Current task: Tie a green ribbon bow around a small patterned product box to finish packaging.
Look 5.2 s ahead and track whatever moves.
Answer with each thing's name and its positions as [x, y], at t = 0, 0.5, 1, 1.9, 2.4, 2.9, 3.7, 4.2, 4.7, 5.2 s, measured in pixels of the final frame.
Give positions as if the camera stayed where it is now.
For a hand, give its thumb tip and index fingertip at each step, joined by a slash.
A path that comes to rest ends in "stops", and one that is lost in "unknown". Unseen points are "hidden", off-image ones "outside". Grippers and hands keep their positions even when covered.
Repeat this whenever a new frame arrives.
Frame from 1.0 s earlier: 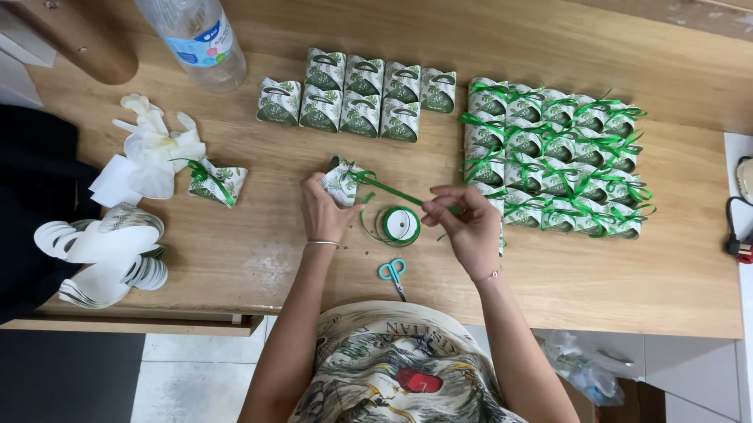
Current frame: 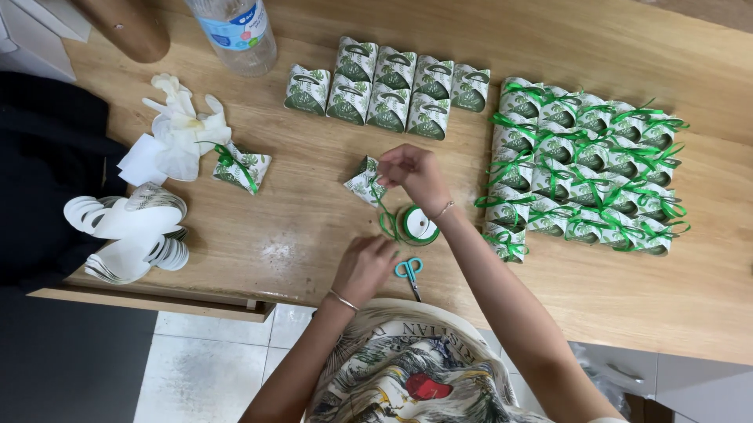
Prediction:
small green-and-white patterned box: [366, 181] [373, 181] [372, 178] [368, 170] [368, 176] [369, 185] [361, 194] stops
green satin ribbon: [380, 200] [379, 203] [377, 194] [375, 171] [364, 182] [362, 189] [356, 179] stops
left hand: [397, 258]/[393, 248] [367, 197]/[352, 192] [398, 230]/[392, 225] [356, 177]/[349, 180] [342, 186]/[350, 198] [343, 203]/[353, 205] [352, 189]/[349, 176] [346, 186]/[344, 176] [350, 189]/[339, 172] [352, 186]/[346, 181]
right hand: [386, 168]/[383, 160] [399, 191]/[399, 184] [378, 193]/[382, 200] [391, 153]/[394, 170] [399, 173]/[393, 176] [392, 179]/[387, 178] [371, 176]/[365, 170] [365, 181]/[357, 172] [360, 186]/[355, 180] [358, 186]/[366, 175]

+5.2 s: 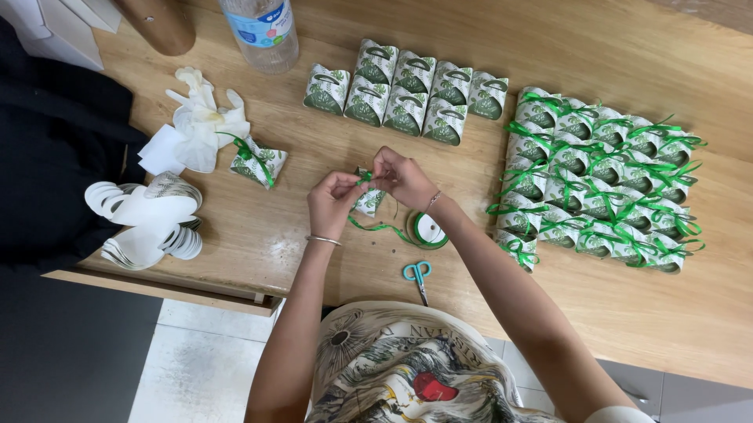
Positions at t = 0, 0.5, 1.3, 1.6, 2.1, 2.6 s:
left hand: [364, 185]/[359, 180] [361, 183]/[355, 181] [366, 190]/[354, 183] [367, 191]/[355, 170] [360, 190]/[352, 179] [366, 195]/[351, 158]
right hand: [370, 186]/[379, 175] [369, 184]/[362, 175] [366, 184]/[368, 183] [365, 182]/[368, 181] [373, 186]/[374, 179] [370, 191]/[363, 185]

